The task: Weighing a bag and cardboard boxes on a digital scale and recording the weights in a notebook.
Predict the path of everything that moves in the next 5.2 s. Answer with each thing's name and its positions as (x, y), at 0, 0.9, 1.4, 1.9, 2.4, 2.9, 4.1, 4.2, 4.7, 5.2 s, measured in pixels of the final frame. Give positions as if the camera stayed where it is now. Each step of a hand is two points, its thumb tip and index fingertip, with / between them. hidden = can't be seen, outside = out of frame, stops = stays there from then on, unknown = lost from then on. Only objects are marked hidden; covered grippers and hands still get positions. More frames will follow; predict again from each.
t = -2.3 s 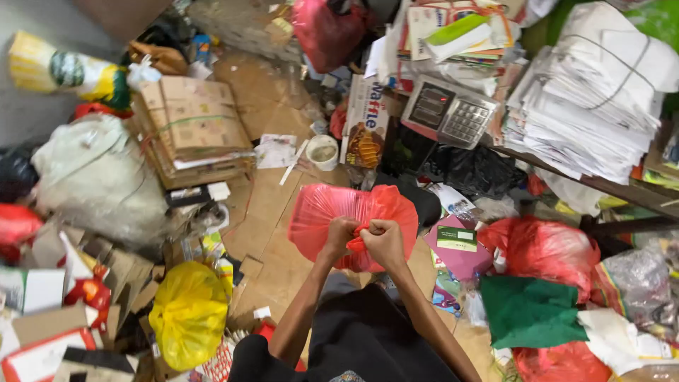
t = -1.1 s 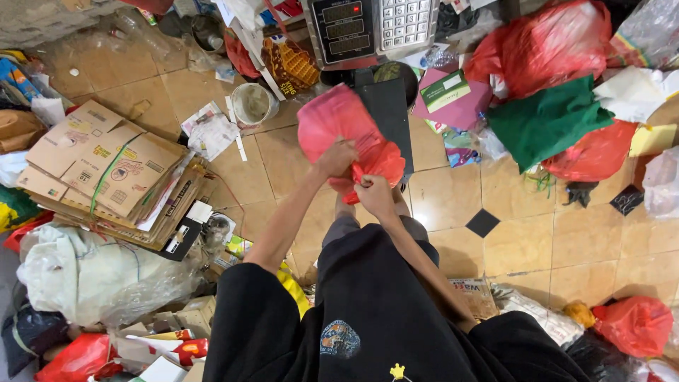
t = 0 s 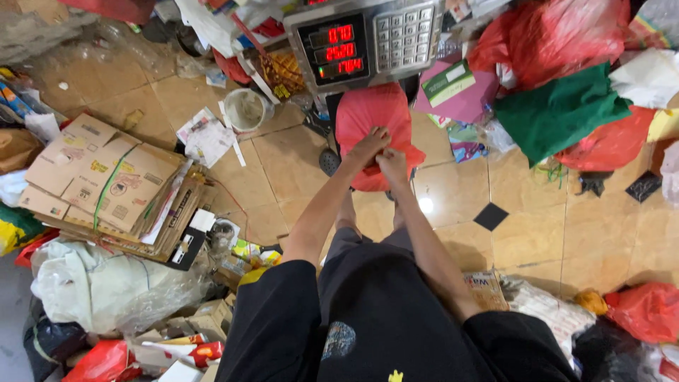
red plastic bag: (376, 133) (409, 145) stops
left hand: (379, 150)/(388, 138) (339, 55)/(322, 33) (359, 56)/(323, 26) (370, 76)/(353, 31) (367, 79)/(355, 32) (367, 77)/(356, 35) (366, 79)/(357, 37) (367, 79)/(356, 37) (375, 78)/(366, 44) outside
right hand: (380, 157)/(386, 162) (432, 55)/(468, 10) (437, 25)/outside (434, 29)/outside (429, 33)/outside (412, 35)/outside (426, 38)/outside (426, 36)/outside (417, 62)/(423, 20) (423, 58)/(431, 12)

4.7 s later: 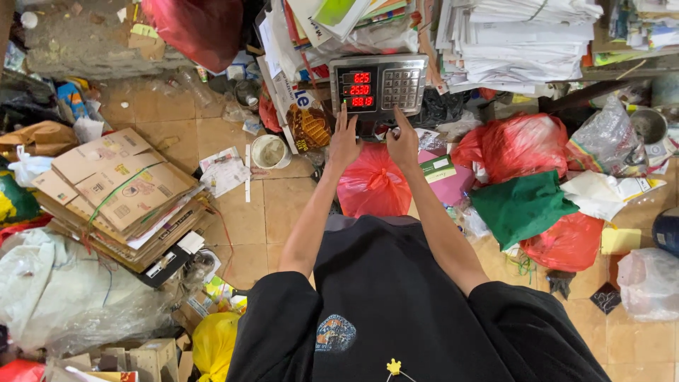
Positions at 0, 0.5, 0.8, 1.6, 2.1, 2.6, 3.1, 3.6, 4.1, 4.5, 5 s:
green-covered notebook: (338, 14) (345, 8) outside (387, 133) (368, 149) (303, 183) (266, 200) (254, 203) (268, 214) (284, 234) (372, 291)
blue pencil: hidden hidden hidden hidden hidden (323, 170) (299, 180) (293, 183) (308, 198) (324, 213) (387, 256)
left hand: (360, 140)/(356, 115) (348, 64)/(338, 42) (334, 41)/(334, 9) (383, 174)/(375, 151) (379, 182)/(362, 151) (329, 202)/(316, 188) (305, 208)/(295, 196) (301, 209)/(295, 201) (311, 221)/(306, 211) (325, 233)/(318, 220) (378, 273)/(372, 256)
right hand: (390, 129)/(396, 102) (394, 126)/(400, 95) (391, 127)/(399, 99) (382, 138)/(378, 134) (380, 142)/(372, 139) (337, 175)/(336, 163) (310, 190)/(314, 170) (297, 206)/(288, 193) (301, 240)/(299, 200) (314, 254)/(309, 201) (385, 300)/(377, 246)

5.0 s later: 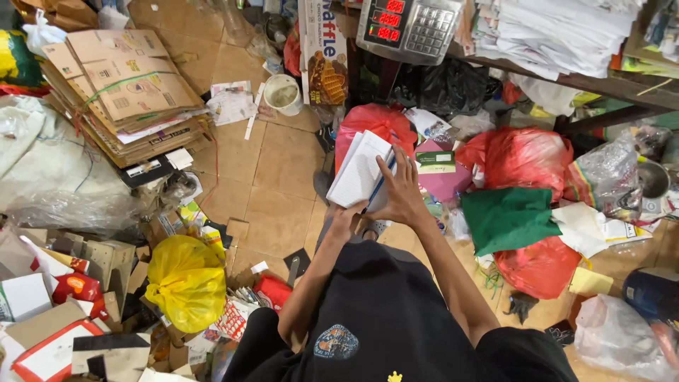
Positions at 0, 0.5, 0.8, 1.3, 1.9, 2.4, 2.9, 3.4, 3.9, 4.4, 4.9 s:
green-covered notebook: (365, 173) (378, 162) (355, 132) (339, 109) (354, 120) (377, 116) (397, 144) (396, 140) (410, 140) (421, 139) (423, 138)
blue pencil: (381, 183) (387, 174) (362, 144) (334, 108) (406, 150) (461, 136) (417, 118) (434, 109) (454, 141) (476, 139) (472, 144)
left hand: (365, 203)/(364, 188) (317, 204)/(372, 168) (325, 140)/(351, 130) (325, 109)/(341, 104) (360, 130)/(360, 113) (400, 142)/(405, 133) (373, 134)/(398, 139) (389, 134)/(394, 120) (398, 127)/(406, 115) (409, 128)/(417, 114) (411, 126)/(419, 110)
right hand: (366, 219)/(378, 156) (376, 211)/(384, 147) (351, 175)/(355, 112) (336, 117)/(336, 102) (397, 120)/(406, 126) (450, 106)/(459, 90) (398, 112)/(411, 97) (422, 96)/(438, 75) (414, 111)/(427, 111) (422, 103)/(440, 111) (425, 103)/(442, 113)

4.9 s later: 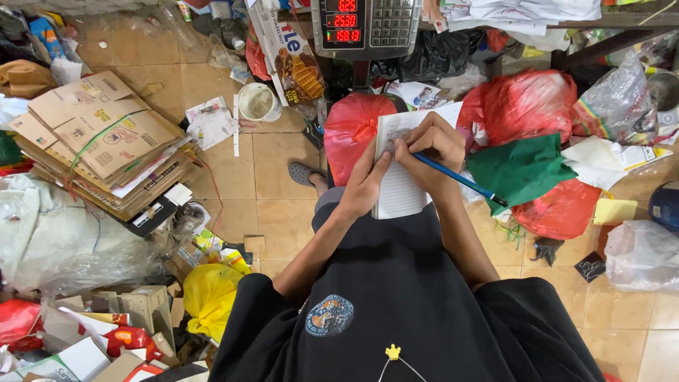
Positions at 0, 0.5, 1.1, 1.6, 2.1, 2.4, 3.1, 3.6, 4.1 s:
green-covered notebook: (403, 163) (403, 162) (409, 165) (399, 172) (386, 182) (396, 181) (393, 185) (375, 179) (369, 177)
blue pencil: (456, 177) (460, 172) (467, 176) (463, 175) (443, 180) (467, 188) (460, 205) (438, 181) (435, 170)
left hand: (388, 155)/(393, 132) (387, 154)/(393, 135) (393, 157)/(398, 135) (388, 159)/(389, 137) (371, 170)/(373, 146) (390, 182)/(387, 154) (380, 182)/(386, 165) (364, 176)/(371, 156) (360, 172)/(367, 154)
right hand: (396, 139)/(416, 149) (397, 137)/(419, 149) (407, 137)/(428, 151) (399, 141)/(418, 154) (380, 155)/(399, 163) (395, 164)/(417, 174) (390, 166)/(413, 177) (367, 153)/(388, 162) (368, 146)/(387, 157)

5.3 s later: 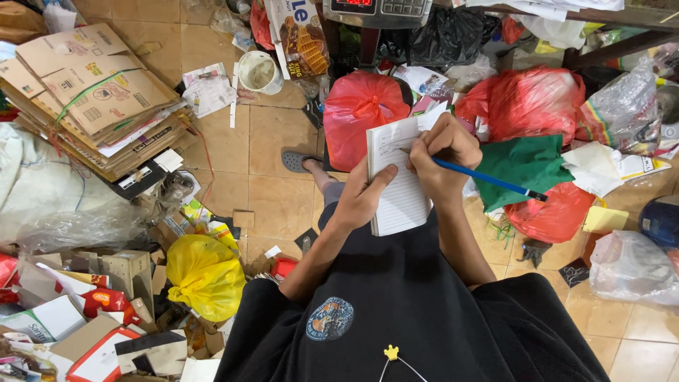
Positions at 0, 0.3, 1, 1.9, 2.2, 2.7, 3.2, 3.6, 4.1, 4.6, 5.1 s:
green-covered notebook: (400, 176) (399, 176) (384, 178) (372, 174) (382, 174) (377, 173) (374, 171) (372, 172) stops
blue pencil: (482, 176) (484, 173) (465, 160) (452, 181) (461, 178) (461, 197) (459, 194) (463, 188) (472, 186) stops
left hand: (393, 169)/(400, 152) (391, 170)/(399, 154) (384, 173)/(381, 152) (369, 176)/(367, 153) (380, 175)/(379, 157) (372, 177)/(373, 160) (370, 173)/(372, 159) stops
right hand: (415, 137)/(434, 157) (418, 137)/(435, 157) (410, 133)/(426, 144) (393, 138)/(410, 154) (402, 139)/(421, 156) (412, 140)/(427, 162) (412, 141)/(426, 165) (414, 140)/(430, 161) (415, 139)/(431, 159) stops

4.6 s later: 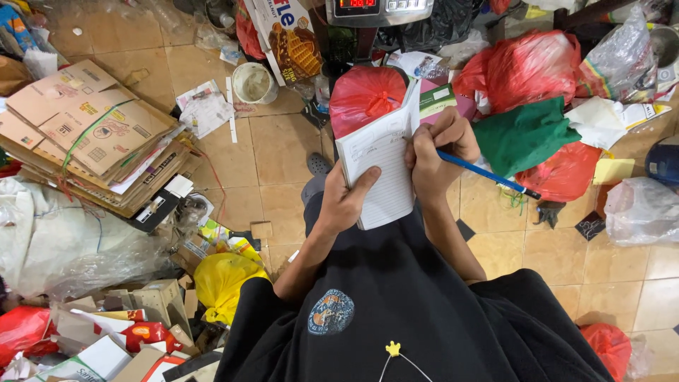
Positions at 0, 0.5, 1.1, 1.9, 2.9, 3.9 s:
green-covered notebook: (379, 168) (377, 171) (371, 181) (269, 190) (328, 173) (400, 115)
blue pencil: (482, 173) (484, 173) (427, 168) (294, 179) (334, 167) hidden
left hand: (376, 171)/(377, 154) (376, 173)/(373, 153) (355, 170)/(359, 150) (262, 171)/(274, 151) (317, 149)/(330, 137) (387, 117)/(387, 108)
right hand: (422, 125)/(440, 145) (423, 127)/(440, 146) (396, 120)/(407, 111) (261, 148)/(241, 135) (331, 163)/(331, 147) (409, 143)/(419, 113)

